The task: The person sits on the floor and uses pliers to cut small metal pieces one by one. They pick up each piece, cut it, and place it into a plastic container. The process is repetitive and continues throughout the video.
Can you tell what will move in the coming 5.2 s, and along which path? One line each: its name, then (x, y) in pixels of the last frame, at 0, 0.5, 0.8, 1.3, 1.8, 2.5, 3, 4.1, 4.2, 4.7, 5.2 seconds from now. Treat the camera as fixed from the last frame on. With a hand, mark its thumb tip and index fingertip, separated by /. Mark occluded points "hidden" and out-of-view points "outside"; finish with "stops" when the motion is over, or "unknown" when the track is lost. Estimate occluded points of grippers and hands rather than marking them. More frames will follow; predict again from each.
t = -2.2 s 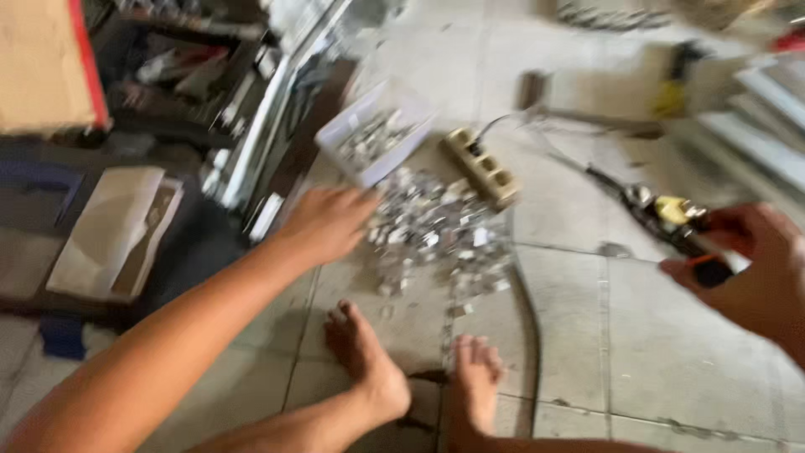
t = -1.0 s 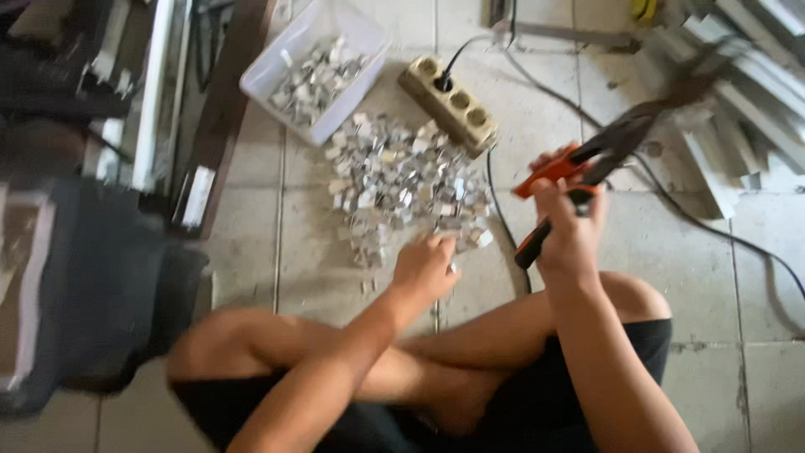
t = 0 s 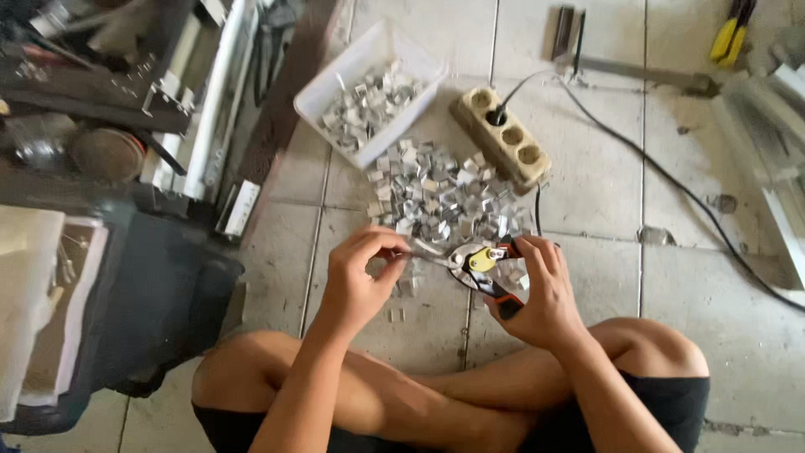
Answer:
metal snips with orange-black handles: (479, 266) (494, 317) (495, 295) (492, 295) (510, 251) (499, 252) (490, 275) (496, 291) stops
small metal piece: (409, 250) (425, 315) (432, 295) (427, 291) (407, 178) hidden hidden hidden hidden hidden hidden
small metal piece: hidden hidden hidden hidden hidden (392, 256) (426, 271) (436, 290) stops
left hand: (404, 253)/(409, 250) (418, 315)/(414, 308) (425, 297)/(414, 283) (423, 293)/(414, 277) (403, 180)/(403, 180) (388, 267)/(389, 266) (422, 275)/(422, 270) (430, 292)/(431, 289) (427, 289)/(425, 282) (432, 291)/(413, 300) (432, 291)/(412, 302)
right hand: (488, 300)/(513, 245) (522, 333)/(515, 292) (516, 298)/(520, 277) (510, 311)/(513, 277) (520, 283)/(531, 242) (515, 288)/(524, 244) (499, 311)/(509, 255) (517, 306)/(528, 282) (513, 308)/(527, 278) (513, 315)/(521, 283) (511, 305)/(523, 290)

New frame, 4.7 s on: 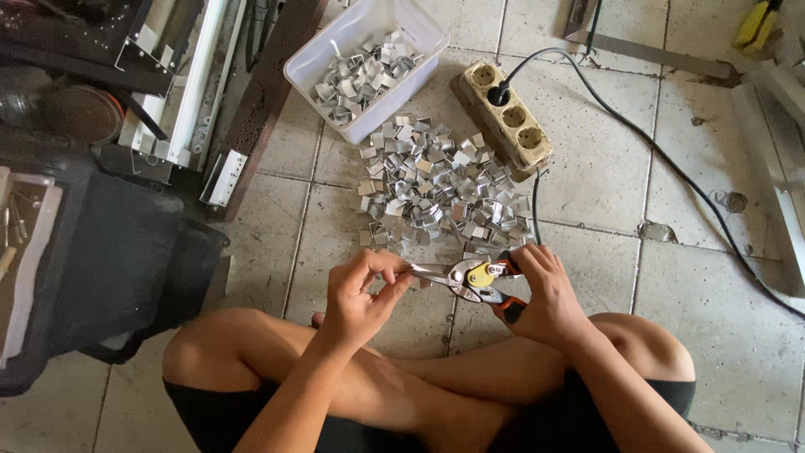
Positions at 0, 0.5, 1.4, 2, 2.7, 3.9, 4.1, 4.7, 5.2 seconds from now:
metal snips with orange-black handles: (481, 279) (480, 278) (480, 271) (497, 239) (496, 233) (477, 259) (479, 263) (478, 267) (483, 260)
small metal piece: hidden hidden hidden hidden (379, 248) (419, 240) (421, 250) (419, 262) (413, 252)
left hand: (412, 275)/(390, 283) (412, 275)/(390, 285) (406, 255)/(408, 254) (400, 184)/(392, 197) (364, 266)/(376, 256) (409, 239)/(417, 235) (409, 246)/(416, 244) (409, 255)/(416, 257) (407, 251)/(412, 247)
right hand: (499, 304)/(509, 272) (498, 294)/(511, 279) (484, 302)/(507, 261) (510, 272)/(527, 251) (504, 271)/(524, 241) (487, 298)/(500, 256) (492, 289)/(510, 268) (486, 296)/(505, 264) (489, 285)/(513, 264)

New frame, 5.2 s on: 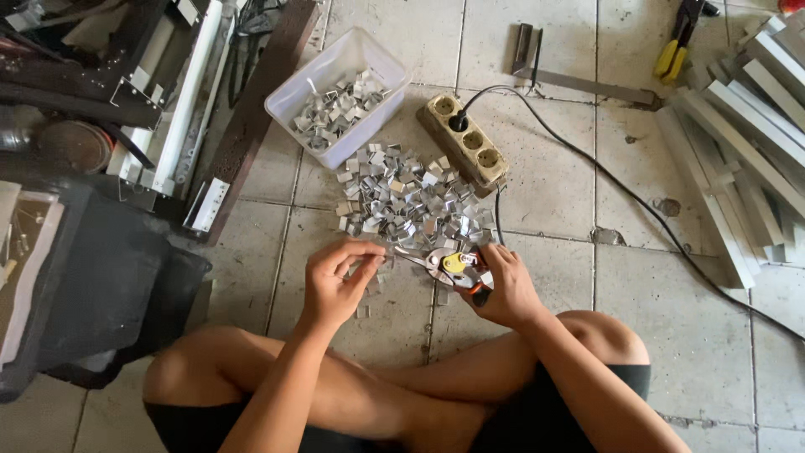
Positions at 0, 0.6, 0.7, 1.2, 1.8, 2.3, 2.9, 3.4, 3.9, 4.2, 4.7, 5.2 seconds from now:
metal snips with orange-black handles: (453, 267) (448, 272) (449, 271) (466, 244) (463, 245) (462, 246) (466, 238) (451, 265) (450, 268) (451, 270) (450, 274) (447, 277)
small metal piece: hidden hidden hidden hidden hidden (356, 241) (358, 216) (387, 242) (391, 252) (394, 260) stops
left hand: (381, 257)/(385, 252) (386, 255)/(392, 253) (389, 256)/(392, 254) (341, 136)/(341, 132) (359, 249)/(352, 230) (356, 252)/(353, 242) (363, 225)/(357, 225) (382, 246)/(382, 240) (385, 255)/(388, 251) (387, 260)/(390, 256) (388, 263)/(390, 260) (392, 266)/(393, 259)
right hand: (460, 290)/(480, 268) (450, 299)/(471, 268) (459, 296)/(474, 274) (464, 275)/(488, 261) (461, 281)/(481, 258) (462, 280)/(481, 259) (468, 275)/(485, 253) (449, 295)/(471, 261) (455, 292)/(472, 261) (459, 296)/(473, 268) (462, 297)/(474, 267) (455, 300)/(472, 266)

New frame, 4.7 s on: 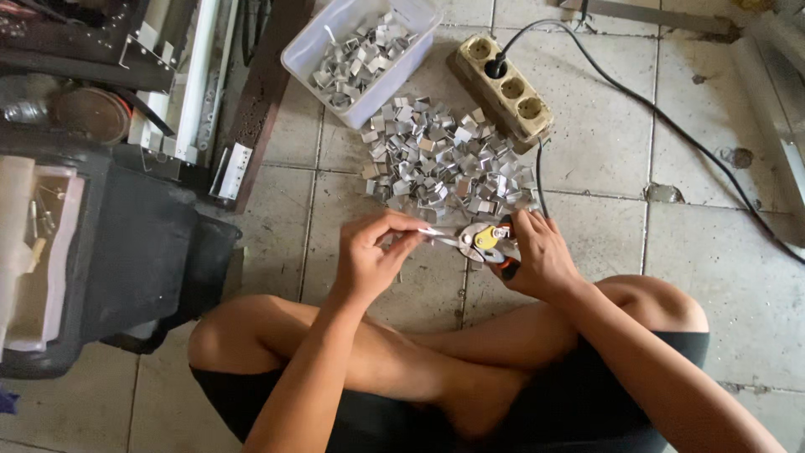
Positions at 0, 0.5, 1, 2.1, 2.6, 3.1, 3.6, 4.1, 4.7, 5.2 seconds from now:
metal snips with orange-black handles: (485, 242) (481, 245) (509, 200) (491, 212) (490, 223) (485, 241) (483, 241) (484, 242) (480, 245) (506, 204)
small metal piece: hidden hidden hidden (408, 205) (414, 207) (421, 228) (423, 226) (425, 232) (430, 233) (389, 162)
left hand: (422, 233)/(424, 230) (426, 236)/(427, 229) (373, 79)/(373, 71) (404, 206)/(406, 202) (409, 223)/(412, 200) (416, 227)/(412, 220) (417, 228)/(409, 220) (419, 230)/(409, 224) (424, 230)/(412, 221) (389, 164)/(387, 159)
right hand: (497, 265)/(512, 234) (490, 269)/(509, 233) (508, 237)/(534, 216) (501, 247)/(519, 216) (494, 258)/(516, 223) (497, 271)/(510, 235) (489, 268)/(509, 232) (493, 264)/(513, 238) (492, 266)/(505, 243) (504, 246)/(529, 225)

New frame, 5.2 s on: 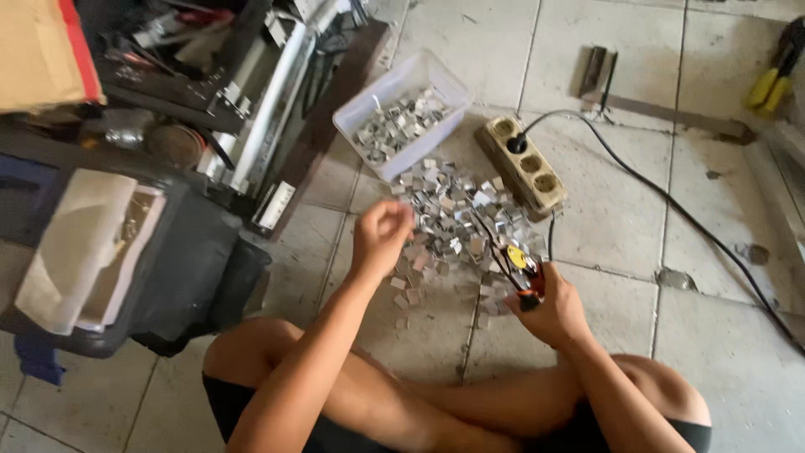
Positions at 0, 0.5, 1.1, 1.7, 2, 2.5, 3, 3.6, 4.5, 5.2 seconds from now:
metal snips with orange-black handles: (516, 264) (501, 270) (502, 272) (497, 300) (493, 303) (491, 302) (489, 308) (486, 306) (497, 270) (493, 277)
small metal piece: hidden hidden (388, 230) (421, 284) (424, 285) (429, 287) (431, 291) (431, 291) hidden hidden
left hand: (410, 215)/(409, 210) (403, 198)/(397, 200) (386, 234)/(385, 229) (416, 282)/(422, 271) (419, 283)/(421, 270) (425, 289)/(426, 283) (425, 288)/(428, 287) (422, 291)/(427, 286) (388, 208)/(383, 203) (421, 240)/(431, 237)
right hand: (511, 304)/(536, 286) (505, 308)/(526, 286) (503, 311)/(527, 283) (497, 335)/(510, 280) (491, 332)/(509, 286) (501, 327)/(512, 288) (502, 333)/(514, 304) (499, 327)/(512, 304) (493, 312)/(523, 275) (500, 318)/(519, 278)

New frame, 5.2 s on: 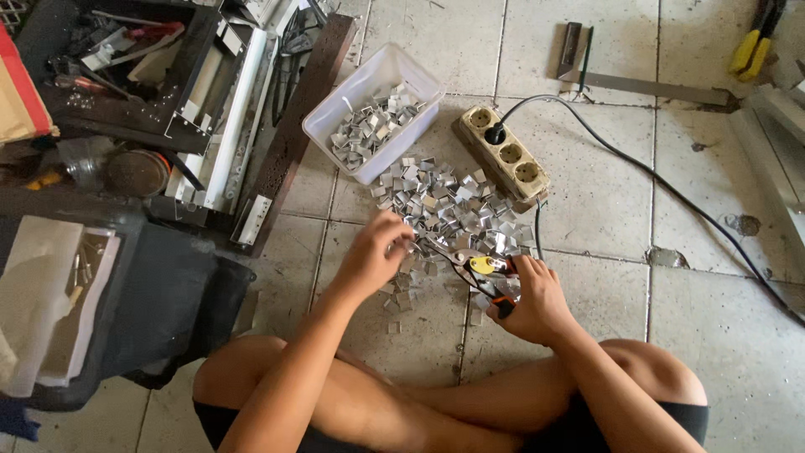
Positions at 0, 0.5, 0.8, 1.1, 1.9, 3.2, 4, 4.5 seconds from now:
metal snips with orange-black handles: (482, 273) (475, 288) (475, 297) (476, 289) (484, 276) (518, 241) (514, 244) (511, 245)
small metal piece: (413, 239) (414, 269) (410, 285) (407, 281) (401, 271) hidden hidden hidden
small metal piece: hidden hidden hidden hidden hidden hidden (435, 249) (423, 261)
left hand: (404, 243)/(414, 239) (409, 278)/(412, 251) (408, 287)/(408, 267) (403, 285)/(404, 255) (395, 276)/(394, 252) (428, 257)/(426, 250) (443, 260)/(435, 239) (426, 264)/(422, 262)
right hand: (492, 314)/(508, 272) (486, 325)/(499, 284) (491, 326)/(503, 290) (494, 316)/(510, 284) (504, 301)/(515, 279) (516, 283)/(541, 261) (511, 284)/(539, 264) (509, 289)/(537, 267)

